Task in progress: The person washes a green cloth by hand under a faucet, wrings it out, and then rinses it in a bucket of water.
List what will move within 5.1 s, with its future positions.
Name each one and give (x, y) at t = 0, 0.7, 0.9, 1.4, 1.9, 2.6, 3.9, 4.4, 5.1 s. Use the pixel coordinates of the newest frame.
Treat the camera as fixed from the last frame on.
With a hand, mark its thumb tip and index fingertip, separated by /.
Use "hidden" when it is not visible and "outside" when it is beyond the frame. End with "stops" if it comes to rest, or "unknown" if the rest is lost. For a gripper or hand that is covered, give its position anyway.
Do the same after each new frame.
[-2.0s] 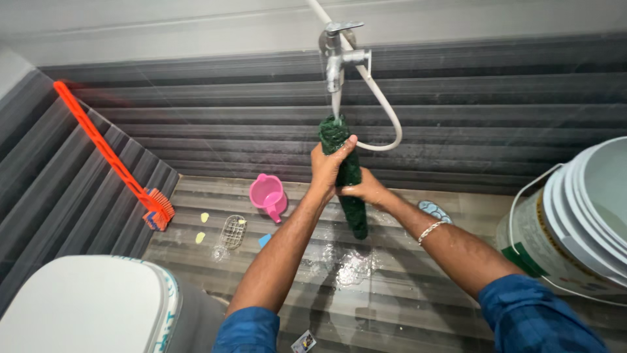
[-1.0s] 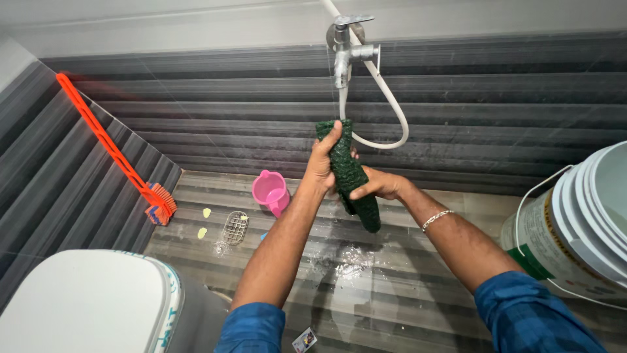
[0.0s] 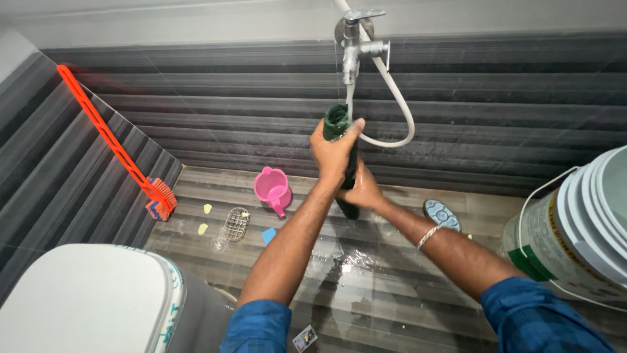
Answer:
green knitted cloth: (347, 163) (353, 177) (349, 176) (352, 174) (347, 182) (363, 186) (372, 188) (341, 159) (336, 134)
chrome faucet lever: (362, 16) (362, 16) (362, 16) (362, 16) (362, 16) (351, 8) (353, 16) stops
left hand: (360, 123)/(348, 123) (343, 120)/(352, 131) (337, 117)/(345, 137) (361, 134)/(337, 123) (363, 88)/(341, 74) (371, 53)/(375, 44) (327, 122)/(327, 104) (288, 126)/(261, 92) (349, 142)/(315, 132)
right hand: (331, 191)/(346, 146) (342, 193)/(338, 181) (337, 191)/(338, 180) (337, 192)/(339, 175) (337, 200)/(341, 177) (352, 192)/(351, 183) (370, 155)/(333, 180) (349, 181)/(335, 173) (370, 134)/(303, 126)

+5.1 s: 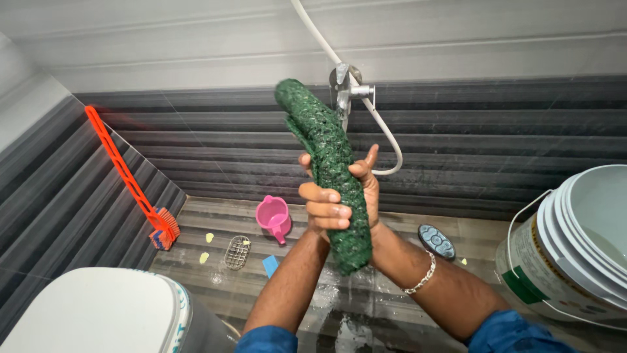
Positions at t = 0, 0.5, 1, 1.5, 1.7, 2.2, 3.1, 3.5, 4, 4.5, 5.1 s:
green knitted cloth: (332, 167) (332, 187) (330, 186) (336, 170) (339, 162) (345, 166) (350, 119) (340, 155) (317, 185) (318, 171) (326, 163)
left hand: (344, 174)/(314, 165) (338, 114)/(263, 105) (303, 142)/(304, 124) (301, 167)/(306, 140) (309, 168)/(304, 148) (342, 189)/(344, 168) (319, 142)/(289, 161) (312, 156)/(311, 149) (319, 132)/(295, 128) (304, 143)/(309, 128) (309, 148)/(313, 136)
right hand: (357, 167)/(305, 160) (383, 224)/(327, 239) (354, 235)/(340, 223) (361, 196)/(355, 174) (355, 176)/(356, 152) (368, 153)/(366, 142) (360, 159)/(366, 157) (353, 151)/(332, 176) (338, 200)/(289, 228) (362, 219)/(344, 197) (372, 185)/(360, 160)

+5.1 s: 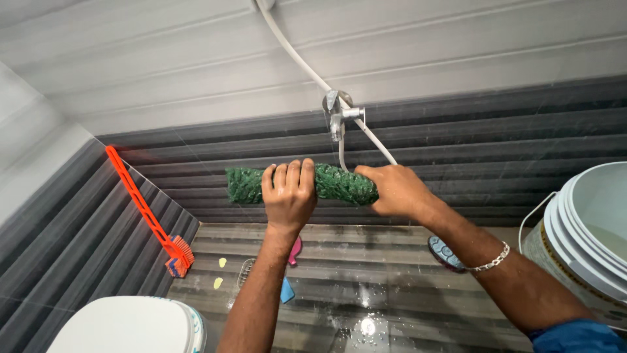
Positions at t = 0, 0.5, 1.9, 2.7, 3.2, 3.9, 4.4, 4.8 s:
green knitted cloth: (321, 183) (343, 187) (330, 189) (359, 205) (362, 202) (337, 189) (349, 194) (345, 205)
left hand: (303, 171)/(306, 159) (337, 204)/(328, 189) (317, 206)/(303, 165) (374, 241)/(375, 227) (379, 230)/(384, 222) (327, 202)/(325, 184) (345, 199)/(349, 174) (345, 203)/(329, 156)
right hand: (369, 200)/(355, 177) (382, 179)/(375, 164) (367, 170)/(366, 161) (361, 159)/(372, 150) (359, 147)/(366, 143) (370, 215)/(347, 164) (343, 226)/(338, 162) (344, 206)/(334, 165)

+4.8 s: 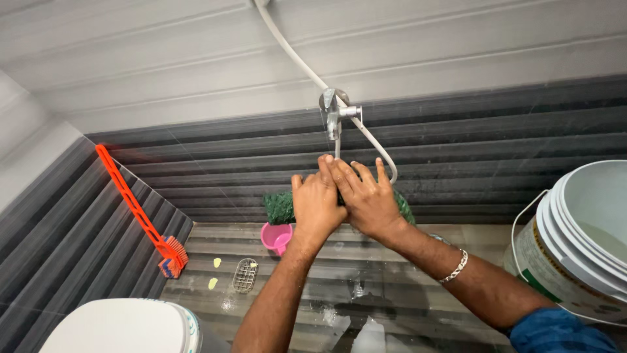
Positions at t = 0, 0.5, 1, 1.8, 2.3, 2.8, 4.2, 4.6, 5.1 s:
green knitted cloth: (341, 199) (342, 202) (338, 216) (329, 244) (333, 233) (338, 226) (345, 211) stops
left hand: (341, 198)/(325, 150) (340, 211)/(330, 180) (223, 145)/(262, 131) (233, 194)/(293, 127) (314, 164)/(317, 140) (329, 164)/(329, 154) (337, 164)/(326, 157) (337, 164)/(325, 159) (333, 161)/(321, 158)
right hand: (340, 200)/(330, 160) (342, 211)/(329, 166) (343, 245)/(327, 219) (353, 250)/(310, 264) (333, 255)/(310, 241) (325, 239)/(328, 233) (334, 227)/(343, 209) (330, 227)/(337, 212) (331, 228)/(333, 191)

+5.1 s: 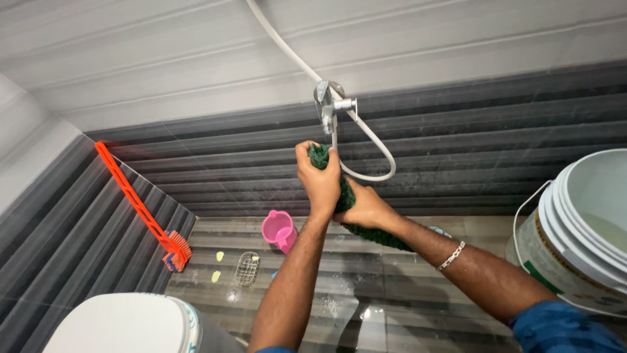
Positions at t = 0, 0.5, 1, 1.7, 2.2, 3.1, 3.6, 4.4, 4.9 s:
green knitted cloth: (347, 202) (340, 198) (346, 206) (351, 222) (346, 241) (351, 225) (349, 209) (345, 208) (342, 198)
left hand: (332, 149)/(320, 147) (312, 150)/(300, 152) (311, 145)/(299, 154) (337, 180)/(292, 162) (305, 162)/(294, 156) (318, 169)/(312, 165) (323, 173)/(317, 165) (323, 185)/(317, 178) (313, 187)/(313, 178)
right hand: (332, 217)/(333, 180) (324, 215)/(338, 175) (326, 205)/(331, 198) (348, 180)/(317, 214) (339, 200)/(309, 238) (333, 214)/(316, 223) (340, 231)/(342, 220) (337, 228)/(338, 216) (340, 219)/(342, 207)

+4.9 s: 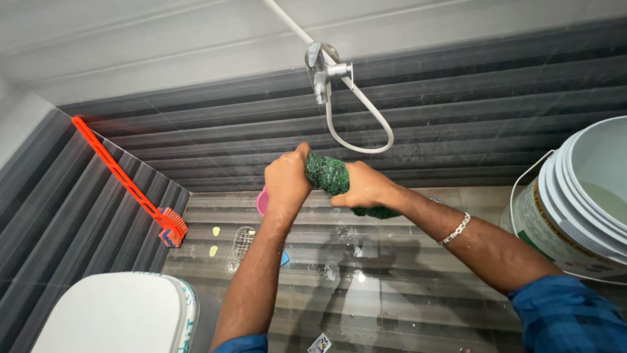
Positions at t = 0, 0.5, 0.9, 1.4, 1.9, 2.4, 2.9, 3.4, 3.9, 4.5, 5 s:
green knitted cloth: (337, 179) (343, 178) (348, 176) (379, 161) (383, 148) (387, 141) (380, 140) (370, 143) (366, 142) (346, 150) (332, 181)
left hand: (306, 168)/(306, 159) (318, 171)/(313, 163) (326, 171)/(316, 161) (342, 198)/(327, 158) (342, 184)/(334, 177) (360, 194)/(353, 180) (359, 193)/(353, 181) (354, 191)/(348, 191) (349, 186)/(343, 180) (322, 151)/(320, 145) (319, 173)/(333, 147)
right hand: (335, 202)/(337, 189) (339, 199)/(334, 167) (343, 193)/(342, 170) (362, 180)/(342, 162) (354, 162)/(344, 153) (356, 157)/(347, 151) (350, 158)/(343, 151) (343, 151)/(336, 146) (339, 153)/(338, 137) (335, 171)/(331, 160) (325, 197)/(320, 202)

